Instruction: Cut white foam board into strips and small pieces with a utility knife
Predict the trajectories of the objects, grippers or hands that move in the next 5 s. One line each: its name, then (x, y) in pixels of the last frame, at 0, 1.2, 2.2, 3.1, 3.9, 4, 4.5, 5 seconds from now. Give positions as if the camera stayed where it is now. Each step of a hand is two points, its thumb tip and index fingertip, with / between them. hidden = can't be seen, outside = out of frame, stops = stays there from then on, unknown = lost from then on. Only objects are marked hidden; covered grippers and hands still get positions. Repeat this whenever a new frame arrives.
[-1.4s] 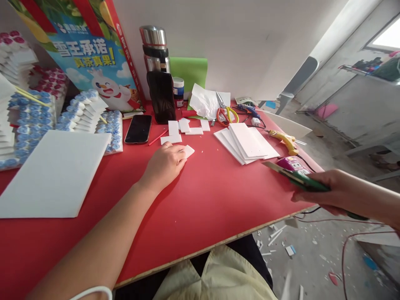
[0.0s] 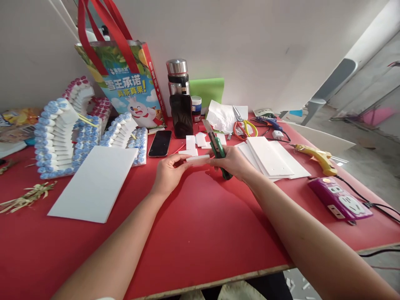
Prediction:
green utility knife: (218, 150) (217, 157) (218, 153) (219, 150) (216, 147) (215, 147) (216, 146) (213, 157)
small white foam rectangle: (198, 160) (201, 164) (205, 170) (200, 170) (195, 167) (195, 169) (197, 159) (197, 159)
left hand: (194, 163)/(191, 157) (198, 166)/(196, 163) (196, 159)/(201, 157) (200, 162)/(199, 157) (198, 163)/(201, 159) (197, 164)/(201, 160) (195, 164)/(201, 158) (195, 157)/(198, 152)
right hand: (207, 163)/(211, 159) (208, 157)/(215, 163) (209, 161)/(215, 161) (209, 154)/(212, 159) (207, 162)/(204, 152) (206, 164)/(203, 152) (204, 162)/(208, 158) (202, 162)/(209, 163)

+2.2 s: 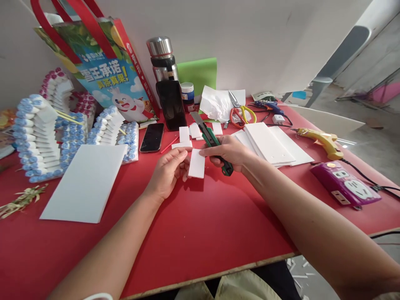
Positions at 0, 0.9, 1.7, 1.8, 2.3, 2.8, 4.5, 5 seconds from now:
green utility knife: (213, 143) (210, 141) (206, 138) (205, 138) (206, 137) (204, 149) hidden hidden
small white foam rectangle: (197, 163) (191, 163) (186, 161) (186, 162) (187, 152) (187, 152) (182, 154) (163, 148)
small white foam rectangle: hidden hidden hidden hidden hidden (184, 156) (195, 142) (187, 141)
left hand: (186, 152)/(193, 149) (191, 155)/(190, 150) (188, 156)/(192, 152) (188, 157)/(193, 153) (187, 157)/(193, 150) (185, 150)/(189, 145) (188, 152)/(191, 145) (170, 144)/(171, 140)
right hand: (201, 154)/(208, 153) (199, 145)/(205, 150) (196, 155)/(195, 144) (196, 157)/(193, 144) (193, 154)/(200, 150) (191, 155)/(201, 155) unknown

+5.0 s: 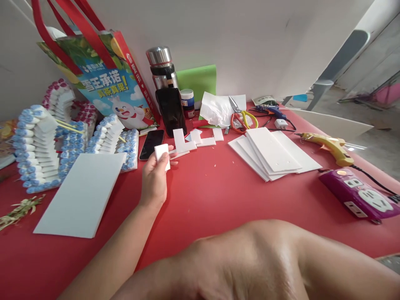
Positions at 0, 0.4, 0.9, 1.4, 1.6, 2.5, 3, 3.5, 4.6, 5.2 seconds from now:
green utility knife: hidden hidden (227, 182) (235, 196) (235, 196) (235, 196) (235, 196) (235, 196) (235, 196) (245, 184)
small white foam rectangle: (162, 157) (166, 157) (157, 157) (159, 159) (160, 159) (153, 155) (160, 156) (156, 155) (163, 159) (156, 159)
long white foam strip: (273, 149) (273, 149) (273, 149) (265, 144) (264, 143) (183, 177) (187, 169) (187, 163) (201, 147) (181, 157)
left hand: (169, 153)/(171, 148) (170, 152)/(171, 149) (162, 149)/(165, 148) (152, 147)/(171, 151) (154, 147)/(172, 151) (145, 143)/(162, 147) (172, 155)/(171, 151) (162, 150)/(165, 148) (161, 150)/(164, 151) (159, 153)/(161, 153)

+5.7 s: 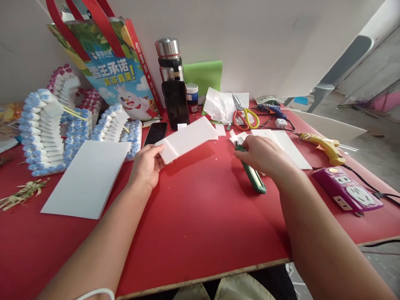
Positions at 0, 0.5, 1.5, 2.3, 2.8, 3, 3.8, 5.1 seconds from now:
green utility knife: (249, 168) (241, 150) (234, 153) (234, 154) (234, 153) (234, 154) (202, 165) (201, 166)
small white foam rectangle: (166, 151) (189, 170) stops
long white foam strip: (188, 139) (208, 158) (214, 157) (214, 158) (215, 157) (214, 157) (210, 160) (208, 162)
left hand: (168, 146)/(162, 148) (192, 164)/(183, 161) (199, 190)/(185, 176) (192, 181)/(186, 177) (188, 182)/(186, 177) (188, 183)/(186, 176) (182, 174)/(184, 170) (190, 179)/(185, 166)
right hand: (241, 152)/(244, 154) (229, 146)/(237, 151) (226, 155)/(232, 157) (227, 156)/(232, 157) (226, 156)/(232, 158) (226, 156)/(232, 158) (197, 172)/(202, 169) (198, 172)/(201, 169)

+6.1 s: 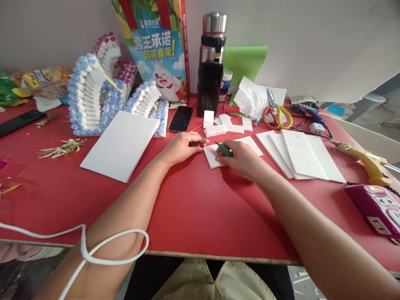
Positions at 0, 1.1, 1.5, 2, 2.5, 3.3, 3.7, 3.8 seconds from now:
green utility knife: (228, 152) (227, 152) (228, 153) (228, 152) (232, 154) (239, 159) stops
left hand: (206, 149)/(209, 146) (210, 155)/(214, 151) (216, 167)/(214, 159) (217, 166)/(214, 159) (215, 166)/(211, 161) stops

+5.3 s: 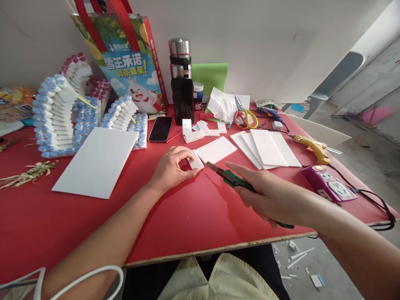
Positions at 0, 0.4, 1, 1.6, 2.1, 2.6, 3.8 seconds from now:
green utility knife: (245, 187) (220, 142) (219, 147) (216, 146) (216, 147) (218, 149) (218, 152)
small white foam rectangle: (195, 161) (195, 152) (204, 151) (199, 146) (205, 153) stops
left hand: (198, 168)/(193, 162) (197, 166)/(187, 150) (195, 156)/(192, 144) (198, 152)/(198, 152) (199, 156)/(202, 165) (205, 164)/(212, 160) (204, 165)/(211, 161)
right hand: (236, 190)/(226, 178) (205, 138)/(213, 146) (205, 149)/(219, 153) (201, 146)/(213, 152) (208, 149)/(209, 153) (215, 143)/(207, 150) (214, 143)/(208, 151)

